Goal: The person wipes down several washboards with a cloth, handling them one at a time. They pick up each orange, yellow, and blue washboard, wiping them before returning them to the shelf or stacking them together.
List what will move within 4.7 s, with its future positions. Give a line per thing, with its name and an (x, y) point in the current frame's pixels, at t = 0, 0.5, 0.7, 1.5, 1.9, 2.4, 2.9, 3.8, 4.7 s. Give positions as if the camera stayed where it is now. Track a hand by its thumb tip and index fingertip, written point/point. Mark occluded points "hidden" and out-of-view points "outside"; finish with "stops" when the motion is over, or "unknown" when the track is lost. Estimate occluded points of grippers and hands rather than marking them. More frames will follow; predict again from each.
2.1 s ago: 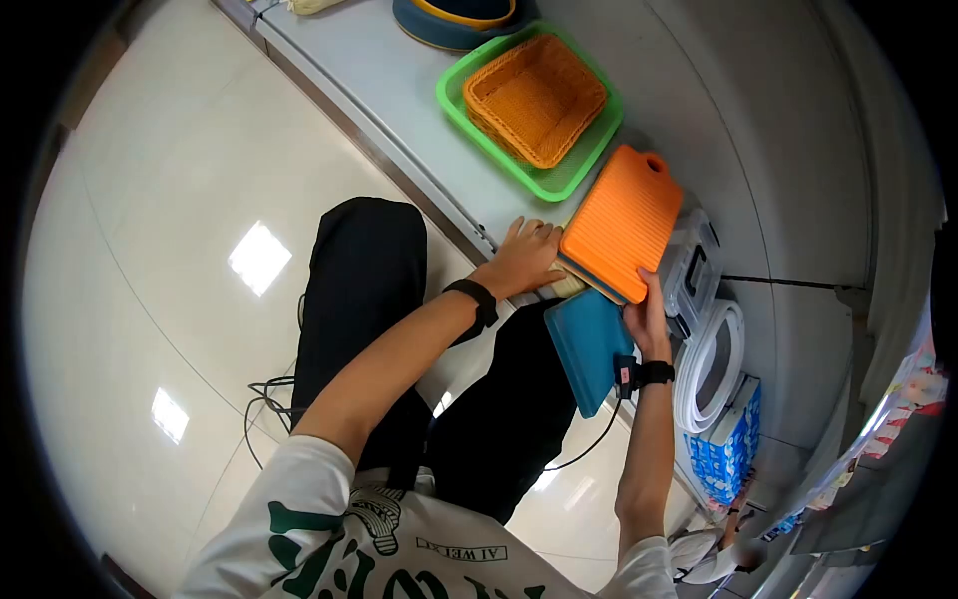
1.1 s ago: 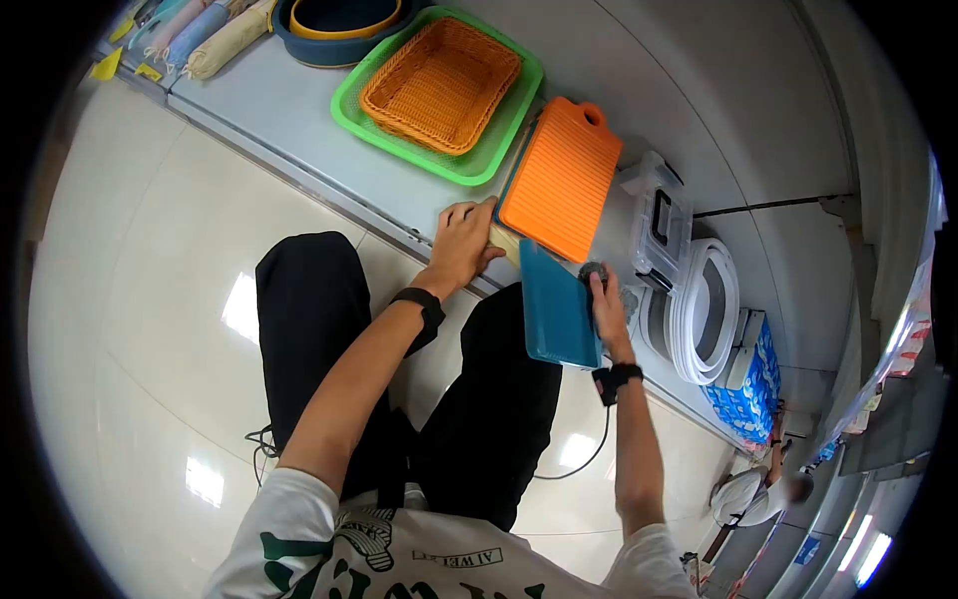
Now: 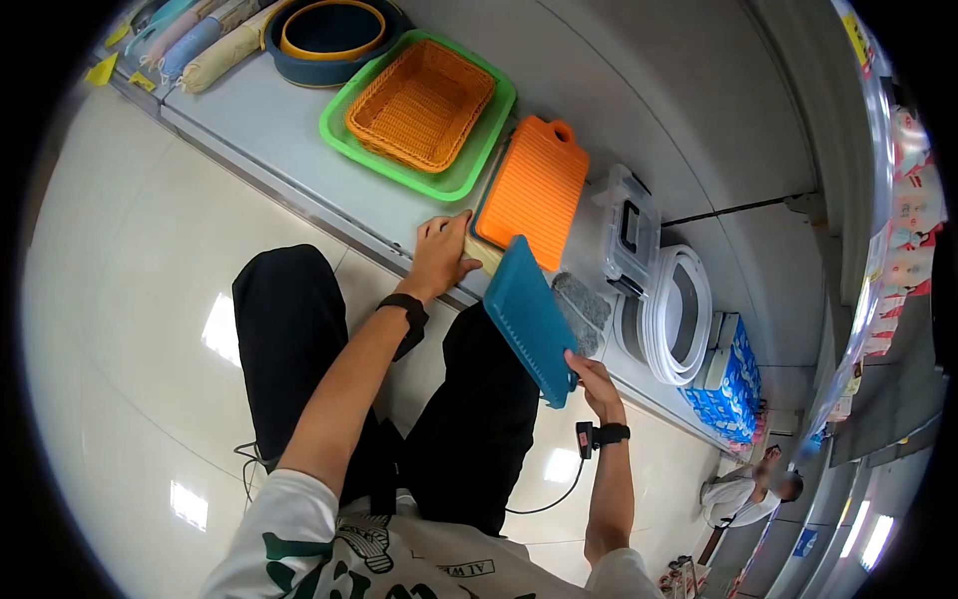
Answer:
single blue washboard: (533, 319) (675, 242) (662, 242) (653, 241) stops
stack of orange washboards: (533, 190) (533, 190) (533, 190) (537, 191) (536, 195) (538, 205) (521, 214) (541, 237) (547, 236)
stack of blue washboards: (482, 202) (482, 202) (482, 202) (490, 168) (493, 170) (499, 170) (483, 180) (502, 198) (505, 199)
stack of yellow washboards: (484, 253) (484, 253) (484, 253) (484, 253) (484, 253) (484, 171) (470, 176) (472, 188) (465, 185)
left hand: (477, 261)/(469, 208) (474, 255)/(467, 205) (470, 258)/(467, 208) (500, 201)/(485, 200) (506, 216)/(487, 200) (499, 219)/(485, 201) (481, 229)/(470, 210) (517, 241)/(490, 212) (523, 251)/(489, 215)
right hand: (568, 352)/(563, 359) (696, 308)/(685, 302) (685, 292)/(675, 285) (573, 237)/(552, 240) (542, 233)/(533, 249) (539, 259)/(524, 271) (522, 267)/(512, 278) (567, 234)/(555, 242) (575, 235)/(562, 247)

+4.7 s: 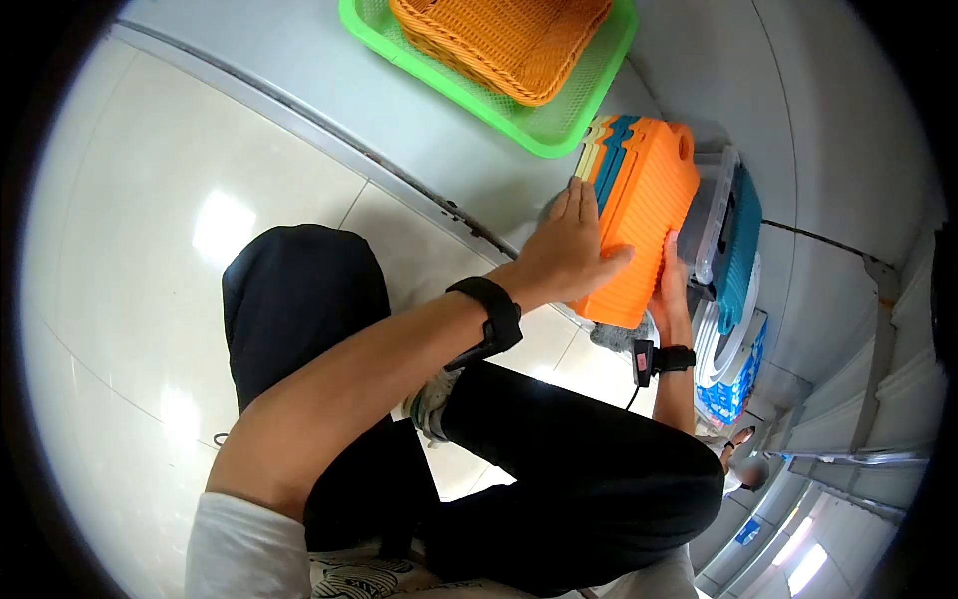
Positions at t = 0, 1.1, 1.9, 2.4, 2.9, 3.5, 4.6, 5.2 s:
stack of orange washboards: (642, 219) (649, 212) (679, 217) (691, 217) (676, 241) (624, 219) (610, 223) (622, 214)
stack of blue washboards: (611, 165) (613, 148) (648, 169) (640, 174) (509, 39) (503, 41) (508, 53) (514, 56)
stack of yellow washboards: (590, 156) (576, 218) stops
left hand: (626, 249)/(583, 180) (616, 237)/(605, 174) (660, 174)/(637, 144) (671, 206)/(652, 147) (530, 9)/outside (497, 1)/outside (520, 14)/outside (542, 19)/outside
right hand: (674, 227)/(645, 225) (669, 234)/(654, 235) (717, 255)/(703, 233) (738, 265)/(723, 236) (718, 277)/(714, 245) (667, 242)/(661, 224) (626, 167)/(658, 135) (702, 136)/(709, 121)

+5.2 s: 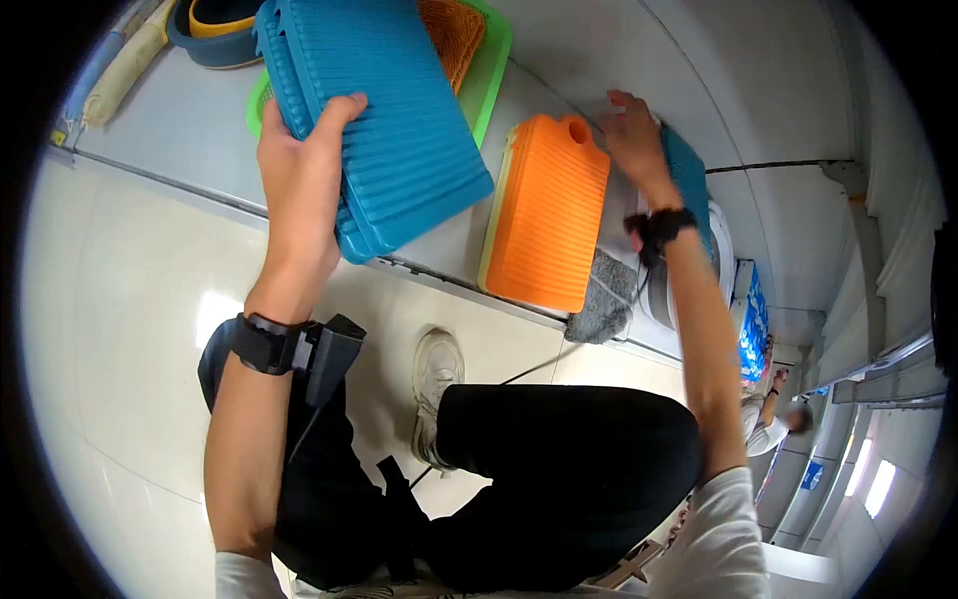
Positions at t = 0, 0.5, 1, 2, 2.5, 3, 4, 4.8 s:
stack of orange washboards: (549, 213) (548, 216) (553, 227) (534, 195) (537, 197) (530, 195) (529, 203) (513, 198)
stack of blue washboards: (377, 117) (390, 138) (406, 143) (393, 132) (395, 145) (380, 150) (361, 147) (325, 130)
left hand: (359, 89)/(327, 78) (365, 98)/(336, 86) (370, 99)/(349, 89) (365, 88)/(340, 82) (361, 96)/(338, 88) (333, 94)/(316, 90) (308, 99)/(302, 99) (285, 87)/(270, 89)
right hand: (598, 112)/(604, 95) (574, 126)/(579, 123) (576, 132)/(575, 126) (556, 101)/(548, 98) (559, 100)/(551, 96) (555, 97)/(548, 90) (518, 123)/(536, 96) (516, 105)/(547, 86)

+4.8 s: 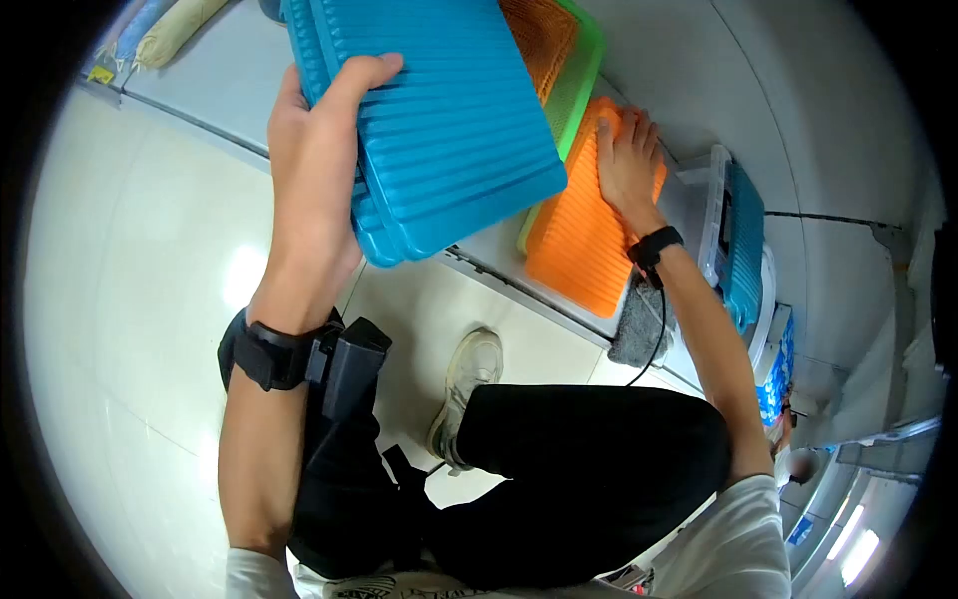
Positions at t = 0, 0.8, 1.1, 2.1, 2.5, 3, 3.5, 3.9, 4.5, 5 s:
stack of orange washboards: (590, 213) (602, 209) (622, 204) (617, 206) (593, 197) (609, 188) (615, 197) (616, 222) (594, 208) (602, 224)
stack of blue washboards: (431, 112) (446, 120) (466, 150) (472, 151) (430, 136) (446, 138) (455, 137) (475, 154) (428, 137) (459, 155)
stack of yellow washboards: (527, 232) (527, 232) (527, 232) (527, 232) (527, 232) (527, 232) (527, 232) (521, 234) (511, 237) (504, 261)
left hand: (401, 56)/(368, 55) (402, 65)/(382, 70) (420, 74)/(403, 74) (417, 82)/(407, 84) (379, 70)/(372, 72) (405, 72)/(389, 75) (413, 71)/(395, 75) (423, 76)/(421, 88) (359, 67)/(362, 74) (388, 74)/(393, 82)
right hand: (601, 118)/(631, 104) (646, 119)/(653, 93) (638, 126)/(631, 102) (619, 123)/(630, 101) (613, 113)/(640, 98) (639, 101)/(644, 97) (646, 113)/(659, 114) (636, 130)/(642, 136) (634, 121)/(634, 116) (639, 145)/(634, 140)

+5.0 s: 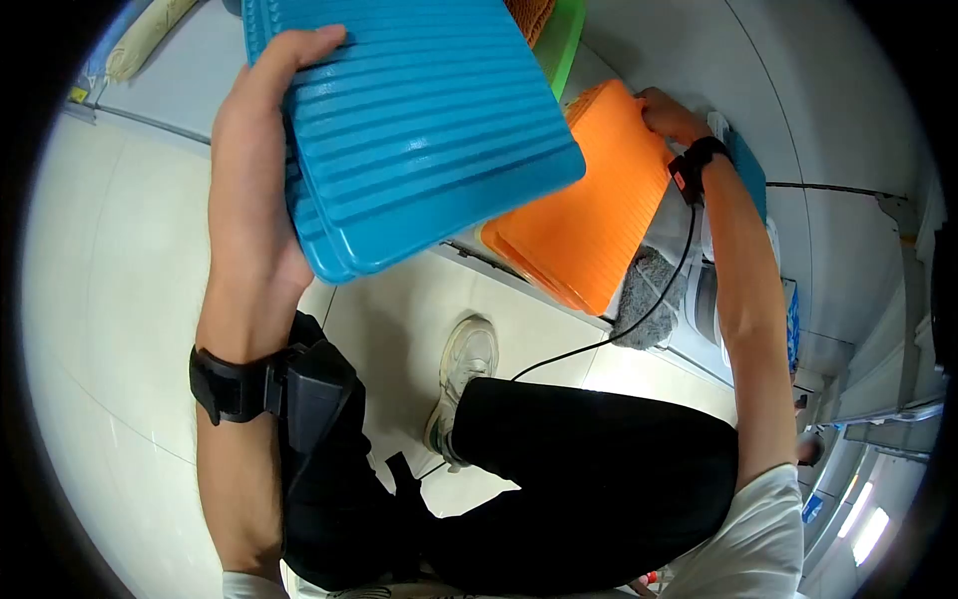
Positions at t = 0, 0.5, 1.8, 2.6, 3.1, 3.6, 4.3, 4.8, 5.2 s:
stack of orange washboards: (596, 199) (599, 201) (535, 264) (569, 196) (608, 175) (634, 123) (567, 103) stops
stack of blue washboards: (416, 120) (408, 121) (369, 182) (364, 92) (404, 75) (410, 72) (646, 208) (656, 233) (612, 220)
stack of yellow washboards: (482, 235) (482, 235) (457, 278) hidden hidden (576, 97) hidden hidden hidden
left hand: (322, 35)/(340, 50) (306, 30)/(337, 43) (204, 63)/(303, 63) (264, 31)/(288, 39) (319, 31)/(337, 43) (324, 35)/(345, 46) (640, 256)/(604, 203) (651, 291)/(617, 222) (611, 207)/(571, 181)
right hand: (630, 114)/(625, 110) (631, 104)/(631, 107) (539, 213)/(545, 161) (536, 207)/(579, 144) (533, 283)/(552, 196) (600, 227)/(642, 153) (667, 244)/(636, 232) (705, 239)/(663, 225) (678, 218)/(630, 230)

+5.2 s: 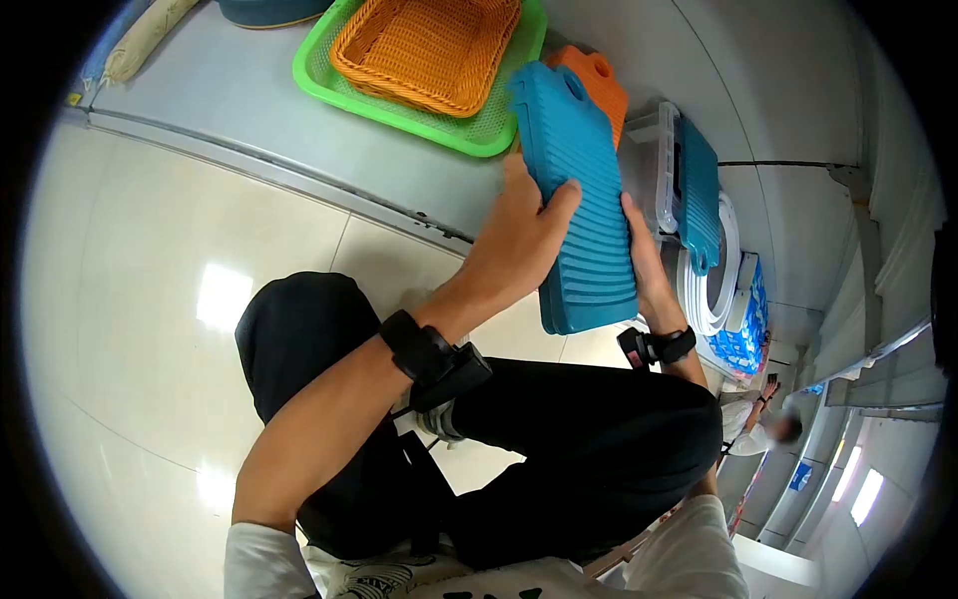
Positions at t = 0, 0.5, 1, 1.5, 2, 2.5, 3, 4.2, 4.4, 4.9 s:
stack of blue washboards: (576, 195) (591, 154) (589, 146) (587, 161) (593, 158) (611, 139) (590, 130) (576, 187) (571, 189) (569, 181)
left hand: (575, 180)/(542, 164) (605, 152)/(574, 134) (605, 194)/(568, 154) (588, 202)/(572, 159) (595, 211)/(565, 175) (597, 189)/(560, 148) (556, 196)/(533, 136) (510, 260)/(514, 248) (492, 246)/(502, 226) (512, 217)/(514, 196)
right hand: (632, 191)/(592, 206) (656, 196)/(625, 221) (639, 197)/(608, 217) (637, 199)/(611, 220) (637, 208)/(599, 223) (648, 188)/(617, 194) (625, 167)/(614, 187) (576, 140)/(607, 102) (557, 121)/(584, 85) (565, 109)/(579, 80)

